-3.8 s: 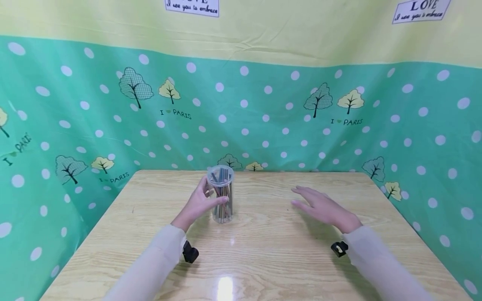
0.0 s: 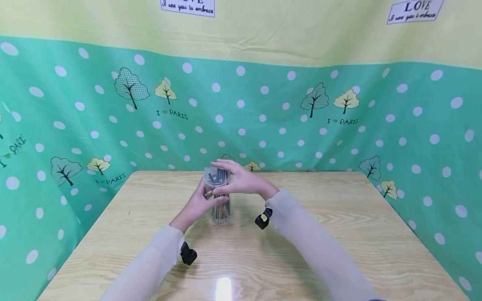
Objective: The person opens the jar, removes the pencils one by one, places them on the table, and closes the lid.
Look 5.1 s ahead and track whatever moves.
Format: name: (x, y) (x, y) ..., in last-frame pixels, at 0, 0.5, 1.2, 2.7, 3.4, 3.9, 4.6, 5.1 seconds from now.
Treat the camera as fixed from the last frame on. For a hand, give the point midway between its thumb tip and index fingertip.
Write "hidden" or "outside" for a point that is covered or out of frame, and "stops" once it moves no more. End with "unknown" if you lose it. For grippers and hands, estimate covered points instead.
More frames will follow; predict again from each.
right hand: (209, 177) (210, 174) (210, 177) (215, 167) (211, 178) stops

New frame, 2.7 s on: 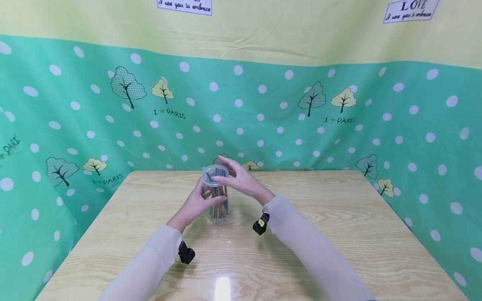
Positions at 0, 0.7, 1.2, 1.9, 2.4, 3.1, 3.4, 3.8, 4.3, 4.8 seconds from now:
right hand: (213, 167) (209, 177) (209, 177) (210, 174) (209, 174) (208, 175) (208, 175) (209, 172) (211, 175) (218, 181)

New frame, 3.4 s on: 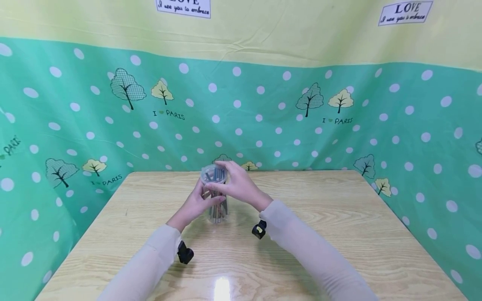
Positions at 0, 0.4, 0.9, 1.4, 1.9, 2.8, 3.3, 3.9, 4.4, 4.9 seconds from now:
clear round plastic lid: (213, 174) (214, 173) (215, 174) (222, 179) (229, 188) (234, 211) (233, 225) (230, 232) stops
right hand: (207, 174) (208, 172) (210, 175) (217, 181) (223, 189) (228, 212) (227, 224) (224, 230) (223, 234) (221, 236)

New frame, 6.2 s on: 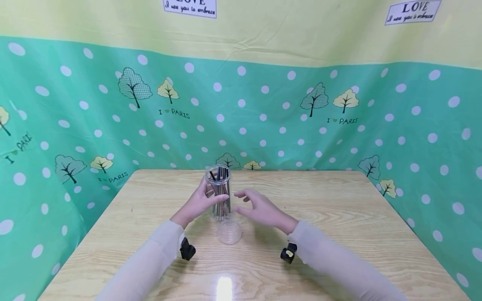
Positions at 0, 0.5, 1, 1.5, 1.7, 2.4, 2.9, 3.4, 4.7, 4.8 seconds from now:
red and black striped pencil: hidden hidden hidden hidden hidden hidden (221, 196) (221, 189) (238, 156) (240, 154)
right hand: (231, 202) (232, 190) (228, 180) (219, 178) (217, 179) (217, 181) (217, 179) (218, 168) (247, 130) (249, 128)

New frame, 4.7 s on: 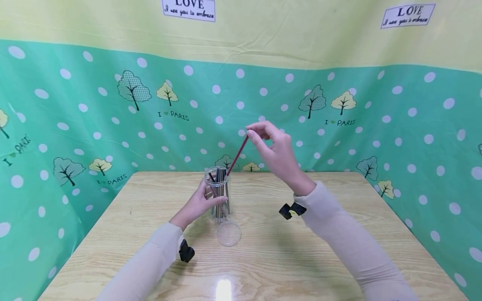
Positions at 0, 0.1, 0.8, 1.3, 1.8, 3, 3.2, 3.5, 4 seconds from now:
red and black striped pencil: (236, 157) (238, 155) (257, 166) (263, 181) (264, 200) (264, 222) stops
right hand: (245, 132) (248, 129) (260, 134) (261, 147) (258, 166) (257, 193) (258, 195) (259, 198) (260, 199)

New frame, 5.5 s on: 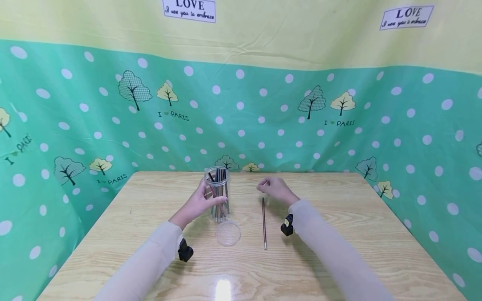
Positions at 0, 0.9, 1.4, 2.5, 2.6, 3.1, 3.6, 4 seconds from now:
dark striped pencil: hidden hidden hidden hidden hidden (218, 193) (220, 186) (221, 180)
right hand: (255, 188) (237, 171) (225, 170) (214, 169) (214, 169) (214, 168) (217, 161) (219, 155)

